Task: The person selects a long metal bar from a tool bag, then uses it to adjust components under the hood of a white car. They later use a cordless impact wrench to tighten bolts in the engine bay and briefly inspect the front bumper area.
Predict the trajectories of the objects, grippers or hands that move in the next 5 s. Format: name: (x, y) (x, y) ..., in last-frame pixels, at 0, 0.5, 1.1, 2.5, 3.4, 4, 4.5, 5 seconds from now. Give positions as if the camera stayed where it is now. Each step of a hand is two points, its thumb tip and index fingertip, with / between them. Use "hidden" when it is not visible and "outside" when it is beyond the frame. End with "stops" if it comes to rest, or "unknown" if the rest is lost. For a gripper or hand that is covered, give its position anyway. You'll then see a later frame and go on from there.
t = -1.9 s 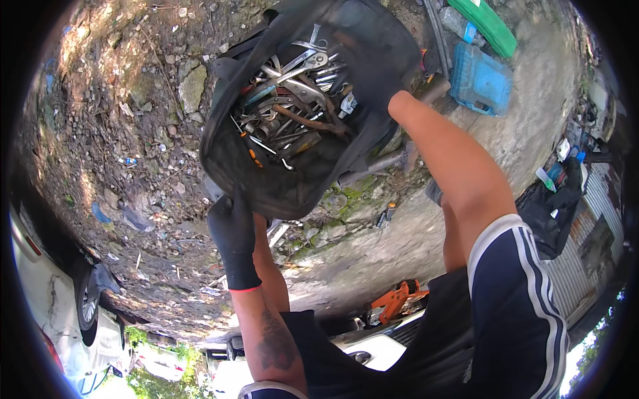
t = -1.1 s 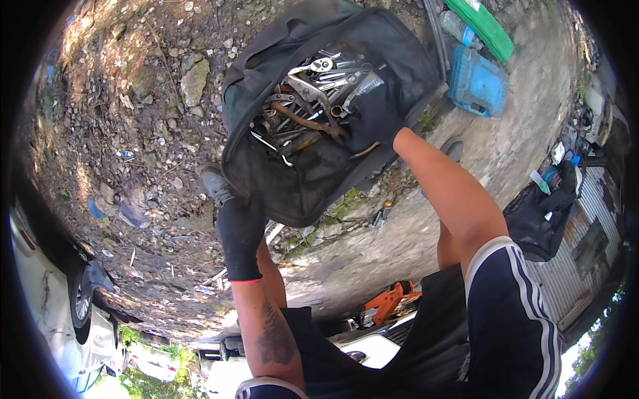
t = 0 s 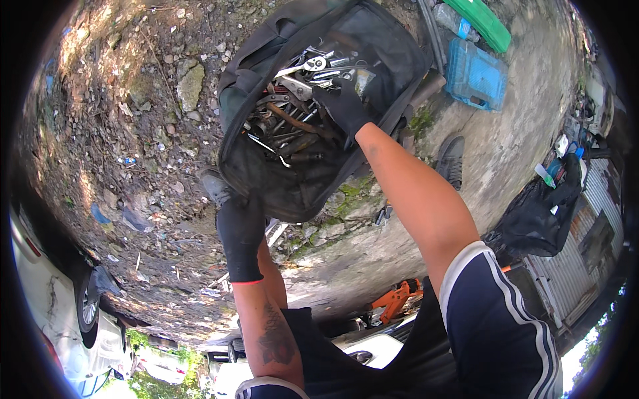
black fabric tool bag: (318, 108) (317, 108) (309, 105) (307, 100) (307, 97) (307, 98) (309, 92) (309, 92)
long dark metal bar: (431, 35) (431, 35) (431, 35) (414, 1) (414, 63) (375, 109) (272, 204) (301, 219)
rusty long-handled pliers: (300, 122) (290, 117) (276, 133) (270, 131) stops
left hand: (256, 190)/(251, 206) (254, 188)/(250, 208) (243, 184)/(240, 206) (234, 181)/(235, 206) (238, 171)/(223, 172) (230, 174)/(214, 168) (234, 173)/(257, 168) (247, 174)/(260, 164)
right hand: (314, 87)/(327, 81) (294, 104)/(313, 94) (255, 189)/(257, 182) (409, 54)/(426, 35) (437, 118)/(439, 107) (407, 175)/(406, 174) (304, 277)/(312, 262) (323, 283)/(337, 269)

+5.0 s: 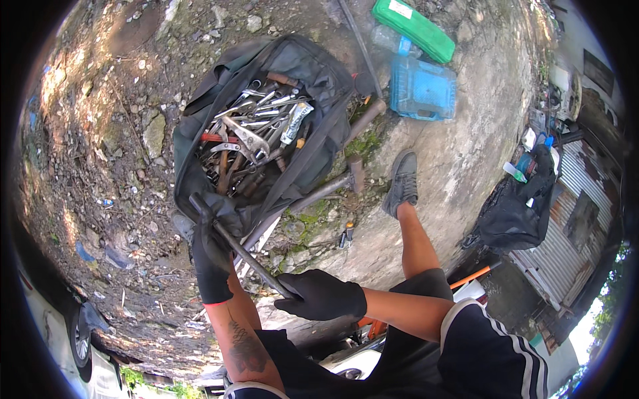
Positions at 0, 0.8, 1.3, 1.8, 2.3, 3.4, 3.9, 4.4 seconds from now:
black fabric tool bag: (262, 132) (262, 132) (262, 132) (262, 132) (262, 132) (255, 150) stops
long dark metal bar: (243, 251) (281, 210) (317, 203) (260, 240) (244, 228) (289, 235) stops
green plastic tool case: (414, 29) (409, 27) (424, 46) (391, 152) (371, 167) (320, 164) stops
silver locking pliers: (248, 138) (248, 138) (248, 138) (248, 138) (248, 138) (248, 138) (248, 138) (233, 154)
left hand: (206, 213)/(217, 203) (250, 202)/(261, 221) (288, 205)/(300, 217) (243, 215)/(260, 218) (258, 222)/(262, 226) (226, 242)/(227, 239) (217, 227)/(225, 233) (217, 226)/(226, 231)
right hand: (276, 305)/(289, 292) (425, 56)/(442, 31) (432, 72)/(434, 61) (377, 184)/(397, 173) (358, 183)/(375, 172) (327, 212)/(323, 222) (248, 127)/(247, 134) (227, 191)/(234, 177)

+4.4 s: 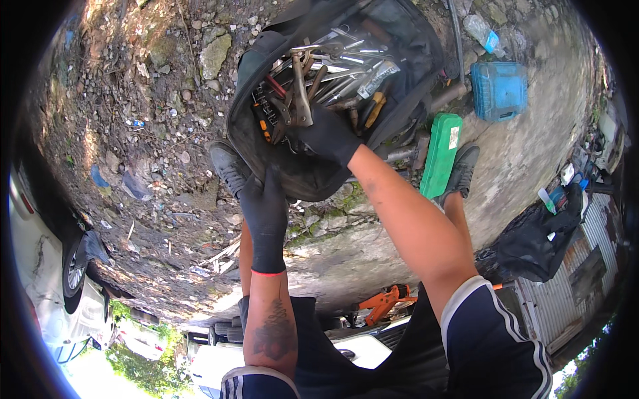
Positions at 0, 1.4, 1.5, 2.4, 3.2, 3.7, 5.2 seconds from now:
left hand: (273, 165)/(279, 174) (268, 165)/(275, 170) (270, 165)/(277, 169) (263, 167)/(273, 181) (267, 169)/(277, 179) (268, 173)/(264, 172) (279, 157)/(291, 149)
right hand: (289, 131)/(297, 119) (330, 90)/(325, 82) (346, 107)/(344, 102) (278, 68)/(288, 53) (287, 53)/(290, 49) (290, 53)/(294, 48) (333, 125)/(329, 101)

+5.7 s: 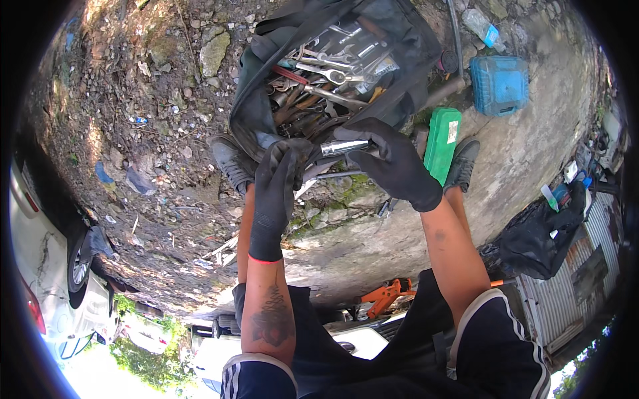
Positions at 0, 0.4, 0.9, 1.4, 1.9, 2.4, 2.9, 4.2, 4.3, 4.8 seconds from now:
chrome deep socket: (343, 147) (340, 157) (341, 158) (345, 159) (329, 175) (316, 175) (322, 184) (340, 212) (340, 211) (304, 187)
left hand: (286, 155)/(297, 144) (306, 165)/(314, 160) (320, 184)/(328, 161) (339, 180)/(335, 162) (310, 158)/(321, 165) (304, 159)/(315, 164) (317, 184)/(317, 170) (279, 151)/(319, 127) (280, 149)/(319, 127) (283, 154)/(299, 162)
right hand: (353, 156)/(346, 128) (352, 163)/(345, 154) (345, 165)/(352, 164) (356, 164)/(366, 167) (347, 173)/(334, 159) (319, 188)/(320, 171) (329, 185)/(330, 173) (346, 190)/(338, 165) (346, 189)/(338, 164) (355, 190)/(352, 179)

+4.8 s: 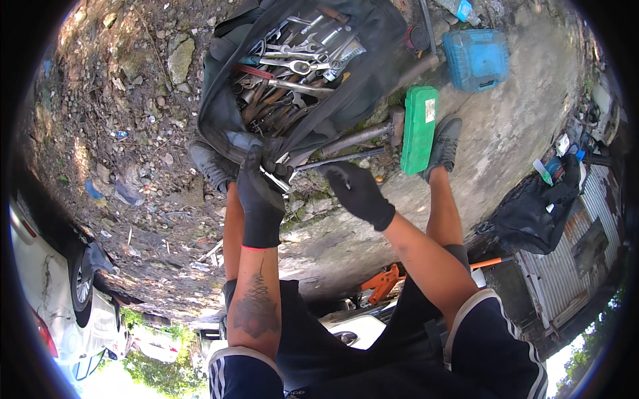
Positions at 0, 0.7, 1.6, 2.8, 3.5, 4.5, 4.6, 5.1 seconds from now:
long dark metal bar: (339, 160) (336, 189) (229, 186) (540, 349) (551, 324) (543, 296) (538, 298) (509, 318)
left hand: (253, 150)/(269, 156) (252, 144)/(253, 148) (229, 147)/(241, 151) (476, 328)/(470, 320) (565, 297)/(569, 292) (549, 281)/(553, 279) (544, 284)/(548, 282) (512, 301)/(512, 300)
right hand: (330, 179)/(327, 169) (362, 223)/(375, 226) (339, 332)/(340, 317) (531, 320)/(530, 314) (538, 335)/(541, 327) (536, 301)/(535, 297) (532, 303)/(532, 299) (504, 320)/(503, 318)

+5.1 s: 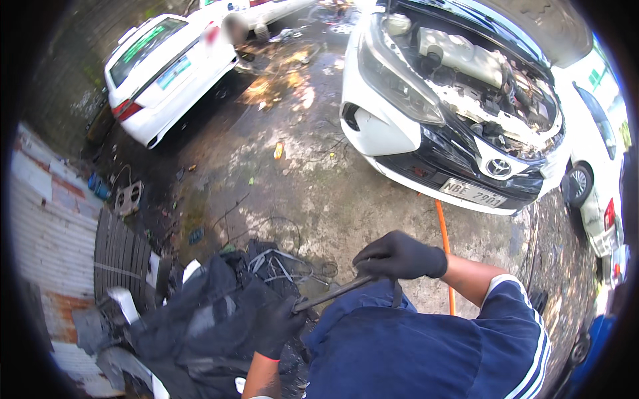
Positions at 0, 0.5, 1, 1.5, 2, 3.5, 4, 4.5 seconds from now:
long dark metal bar: (341, 290) (364, 115) (357, 55) (416, 16) hidden hidden hidden hidden
left hand: (304, 306)/(298, 304) (331, 140)/(325, 143) (329, 73)/(330, 71) (372, 40)/(381, 35) (370, 42)/(382, 37) (268, 120)/(269, 127) (274, 106)/(271, 112) (274, 80)/(274, 86)
right hand: (365, 269)/(361, 266) (357, 99)/(349, 97) (364, 36)/(362, 38) (423, 9)/(423, 15) (420, 29)/(425, 35) (426, 24)/(430, 25) (468, 65)/(477, 68) (341, 97)/(342, 106)

